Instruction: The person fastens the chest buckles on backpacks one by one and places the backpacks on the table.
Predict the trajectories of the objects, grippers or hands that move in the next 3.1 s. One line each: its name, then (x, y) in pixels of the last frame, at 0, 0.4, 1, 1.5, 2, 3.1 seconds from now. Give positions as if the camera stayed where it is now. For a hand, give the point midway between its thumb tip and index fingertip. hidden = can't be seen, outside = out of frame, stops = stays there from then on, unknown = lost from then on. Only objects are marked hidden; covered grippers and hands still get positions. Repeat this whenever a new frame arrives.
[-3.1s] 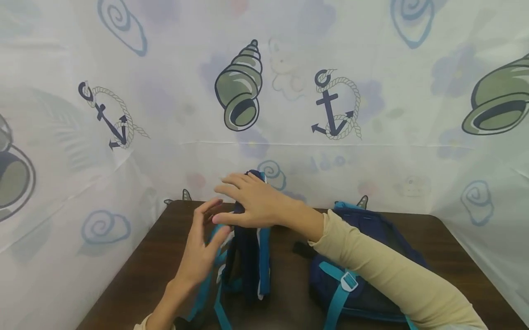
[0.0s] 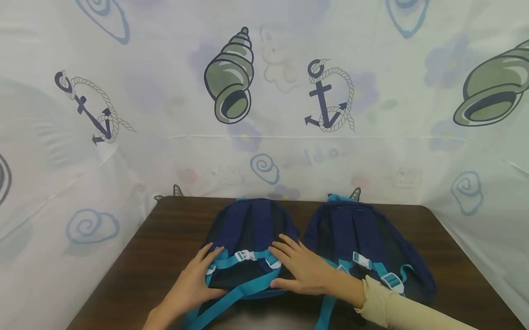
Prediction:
navy backpack with turquoise straps and white buckle: (250, 247) (246, 247) stops
left hand: (221, 268) (216, 270) (221, 262) (225, 259) (215, 242) (229, 246)
right hand: (263, 264) (257, 272) (247, 261) (238, 260) (242, 244) (241, 249)

